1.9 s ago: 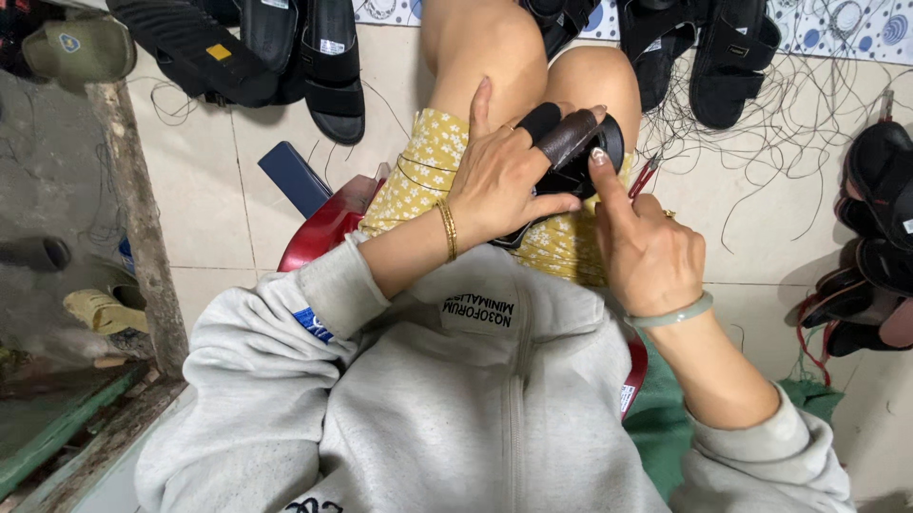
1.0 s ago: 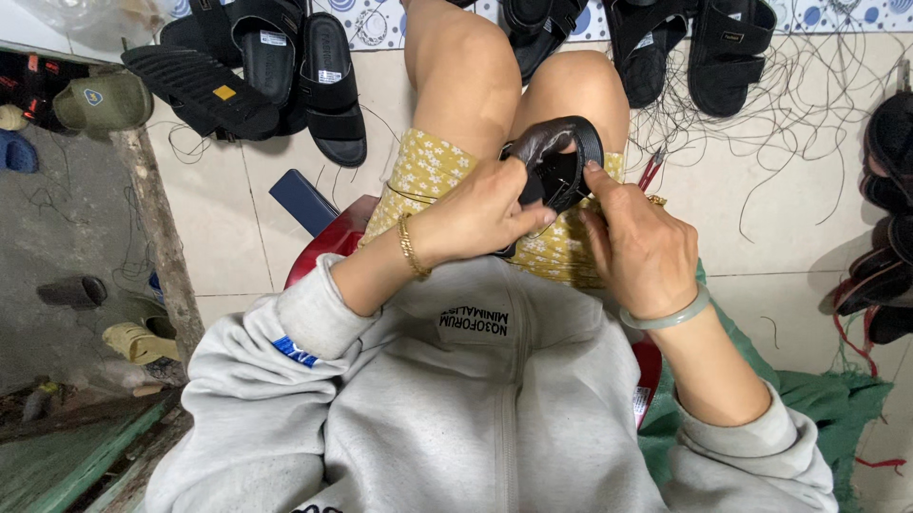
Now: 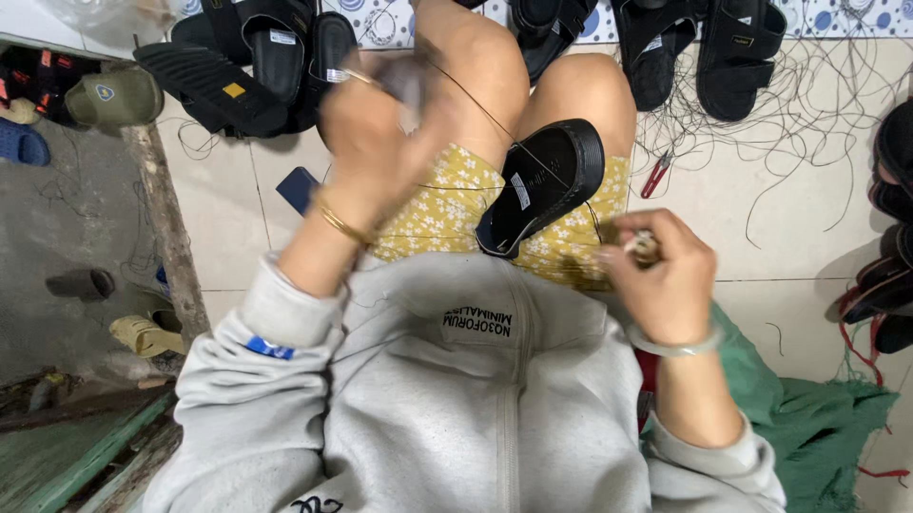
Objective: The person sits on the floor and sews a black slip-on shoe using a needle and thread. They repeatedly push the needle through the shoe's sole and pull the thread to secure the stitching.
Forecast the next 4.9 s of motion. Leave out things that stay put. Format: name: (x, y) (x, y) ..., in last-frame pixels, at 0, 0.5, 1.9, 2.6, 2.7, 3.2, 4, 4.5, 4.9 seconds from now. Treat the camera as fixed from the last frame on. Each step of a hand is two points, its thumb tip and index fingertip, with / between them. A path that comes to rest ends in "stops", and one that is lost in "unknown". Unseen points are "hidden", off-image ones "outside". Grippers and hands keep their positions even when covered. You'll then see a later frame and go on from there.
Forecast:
black slip-on sandal: (545, 182) (549, 169) (541, 179) (566, 174) (566, 173) (566, 170) (559, 177) (564, 173) (556, 172)
wooden-handled sewing awl: (641, 247) hidden (630, 225) (642, 216) (634, 207) (609, 211) hidden hidden hidden
black sewing thread: (492, 125) (459, 103) (406, 141) (443, 108) (443, 105) (459, 117) (456, 116) (464, 122) (454, 119)
left hand: (457, 112)/(424, 68) (550, 239)/(528, 231) (198, 62)/(201, 72) (573, 213)/(578, 113) (576, 211)/(573, 129) (544, 236)/(535, 223) (548, 179)/(536, 158) (555, 193)/(543, 182) (559, 180)/(552, 183)
right hand: (615, 242)/(619, 229) (693, 255)/(697, 200) (628, 242)/(619, 185) (644, 227)/(606, 184) (627, 228)/(608, 187) (600, 223)/(615, 204) (621, 232)/(609, 184) (623, 211)/(598, 167) (599, 201)/(568, 159)

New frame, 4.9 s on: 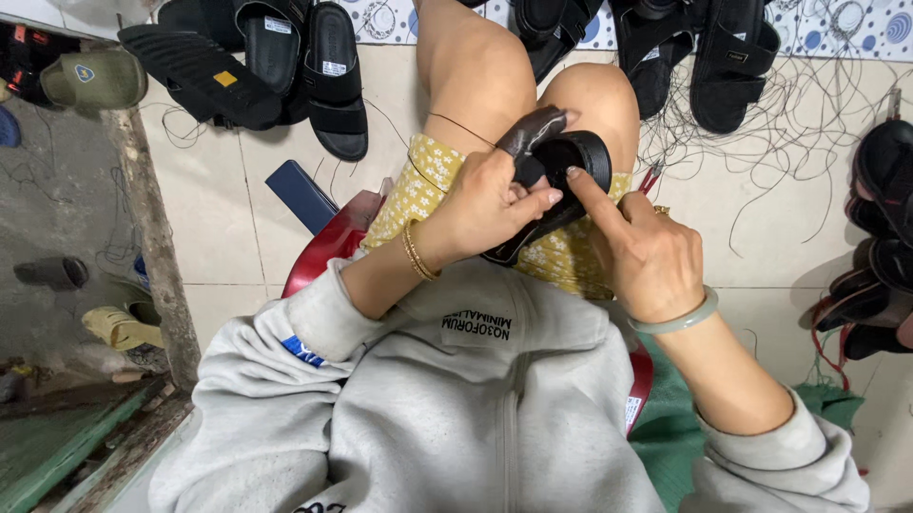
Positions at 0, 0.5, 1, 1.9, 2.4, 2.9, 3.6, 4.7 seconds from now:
black slip-on sandal: (562, 185) (566, 185) (548, 188) (548, 188) (548, 188) (577, 194) (554, 192) (581, 176)
wooden-handled sewing awl: hidden hidden (672, 274) (672, 264) (672, 258) (676, 303) hidden (602, 219)
black sewing thread: (464, 128) (464, 128) (496, 143) (703, 196) (502, 114) (456, 90) (413, 167) (450, 122)
left hand: (567, 195)/(559, 196) (563, 217)/(550, 188) (513, 95)/(490, 58) (503, 218)/(473, 210) outside (582, 245)/(549, 194) (256, 121)/(224, 119) (585, 232)/(581, 156)
right hand: (603, 215)/(575, 172) (667, 265)/(633, 201) (669, 269)/(661, 212) (880, 189)/(867, 219) (703, 218)/(679, 249) (721, 256)/(682, 281) (635, 282)/(631, 223) (603, 239)/(606, 217)

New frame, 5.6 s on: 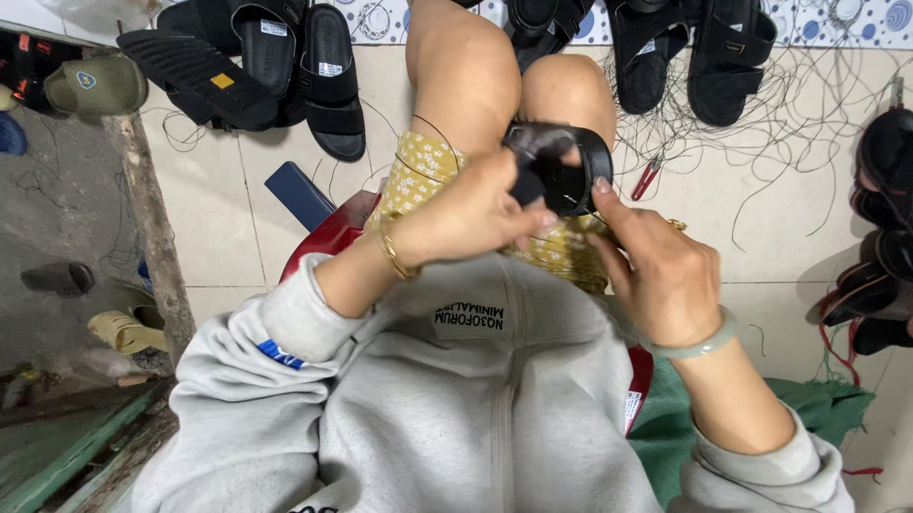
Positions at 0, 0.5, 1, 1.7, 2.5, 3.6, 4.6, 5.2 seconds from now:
wooden-handled sewing awl: (599, 225) (620, 238) (642, 253) (626, 263) hidden (739, 226) (599, 202) (603, 211)
black sewing thread: (435, 134) (616, 235) (564, 228) (569, 219) (663, 205) (641, 235) (432, 143) (419, 165)
left hand: (555, 226)/(564, 187) (560, 199)/(528, 190) (529, 228)/(497, 227) (527, 215)/(503, 212) (526, 238)/(531, 199) (583, 237)/(544, 225) (575, 219)/(581, 128) (532, 268)/(553, 218)
right hand: (593, 239)/(596, 190) (646, 340)/(661, 243) (592, 235)/(594, 240) (632, 229)/(607, 235) (758, 251)/(767, 220) (698, 214)/(705, 216) (641, 236)/(607, 193) (608, 233)/(620, 214)

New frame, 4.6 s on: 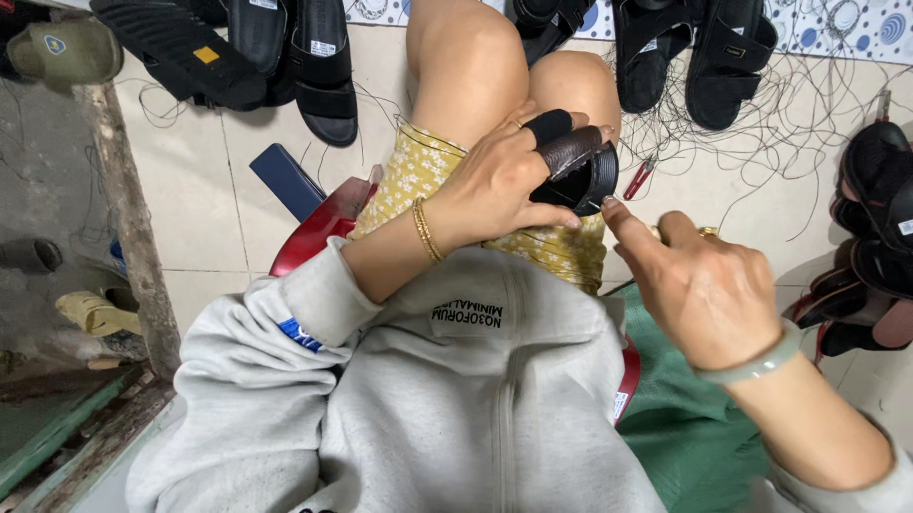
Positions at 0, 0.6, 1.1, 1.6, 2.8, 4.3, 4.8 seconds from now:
black slip-on sandal: (578, 171) (567, 173) (564, 173) (564, 179) (565, 171) (545, 173) (546, 159)
wooden-handled sewing awl: (605, 212) (609, 222) (638, 276) (669, 332) hidden hidden hidden
black sewing thread: (435, 143) (426, 171) (425, 163) (615, 281) (612, 223) (368, 178) (412, 153)
left hand: (579, 228)/(592, 135) (540, 283)/(565, 233) (552, 231)/(565, 174) (527, 153)/(537, 136) (493, 156)/(515, 161) (169, 73)/(132, 90) (329, 140)/(282, 153)
right hand: (645, 249)/(614, 203) (613, 244)/(627, 226) (643, 256)/(613, 194) (638, 367)/(680, 216) (730, 200)/(718, 165) (560, 238)/(599, 172) (657, 246)/(662, 208)

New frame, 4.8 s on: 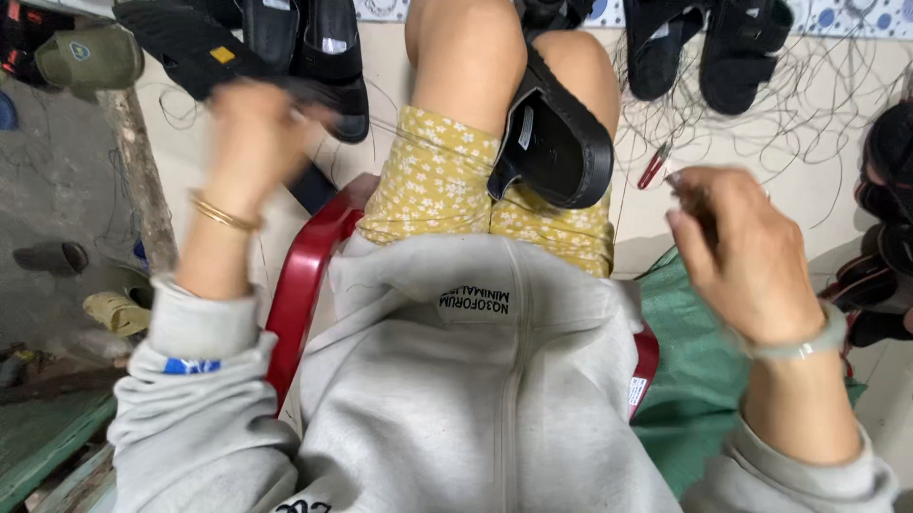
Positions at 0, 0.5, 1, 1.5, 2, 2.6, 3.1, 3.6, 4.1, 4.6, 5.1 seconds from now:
black slip-on sandal: (553, 137) (565, 151) (575, 146) (557, 143) (562, 138) (563, 136) (550, 137) stops
wooden-handled sewing awl: hidden (590, 211) (606, 198) (613, 224) (610, 226) (658, 320) (635, 269) (643, 267) (651, 264) (731, 219) (661, 208)
black sewing thread: (421, 140) (421, 138) (421, 138) (420, 142) (426, 158) (601, 257) (464, 108) (450, 134) (458, 138) (476, 109) (440, 158)
left hand: (339, 128)/(294, 141) (561, 227)/(582, 127) (578, 215)/(604, 120) (544, 205)/(516, 208) (562, 216)/(561, 178) (560, 176)/(530, 180) (537, 227)/(503, 224) (457, 254)/(425, 252) outside (520, 208)/(516, 162) (375, 109)/(351, 65)
right hand: (667, 220)/(671, 181) (624, 260)/(605, 210) (615, 242)/(613, 194) (600, 239)/(621, 217) (609, 234)/(607, 189) (635, 343)/(681, 222) (586, 251)/(580, 245) outside/(903, 215) (675, 219)/(671, 249) (686, 225)/(701, 197) (630, 250)/(608, 197)

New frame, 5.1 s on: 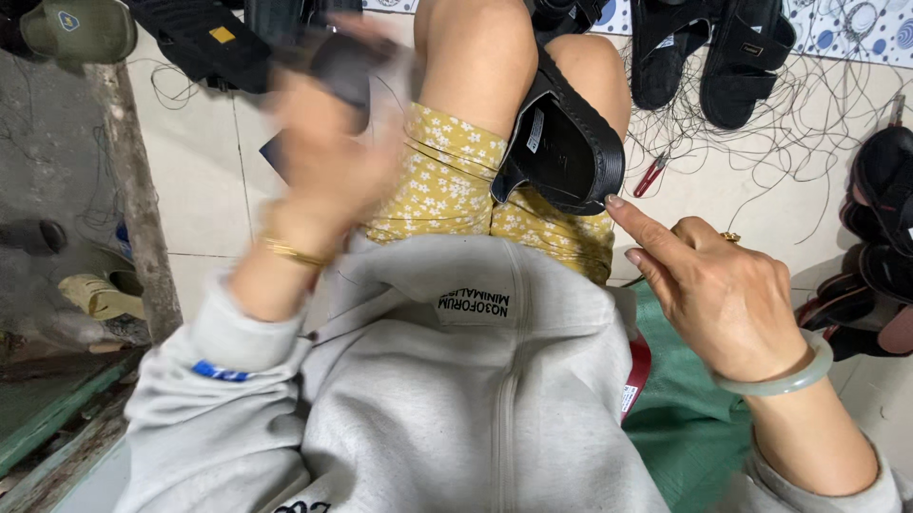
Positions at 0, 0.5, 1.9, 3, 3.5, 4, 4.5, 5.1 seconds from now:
black slip-on sandal: (561, 145) (589, 146) (575, 133) (564, 136) stops
wooden-handled sewing awl: (673, 216) (620, 205) (669, 320) (672, 243) (677, 239) (682, 235) (671, 259) (754, 140)
black sewing thread: (449, 154) (436, 149) (604, 256) (487, 59) (579, 215) (504, 61) (489, 92) (509, 140)
left hand: (390, 101)/(369, 53) (586, 217)/(613, 140) (566, 169)/(536, 173) (572, 236)/(568, 234) (476, 203)/(428, 176) outside outside (433, 156)/(450, 124)
right hand: (638, 257)/(620, 202) (627, 239)/(629, 201) (642, 354)/(701, 210) (645, 222)/(629, 224) (908, 219)/outside (736, 212)/(694, 232) (686, 215)/(681, 245) (704, 118)/(709, 89)

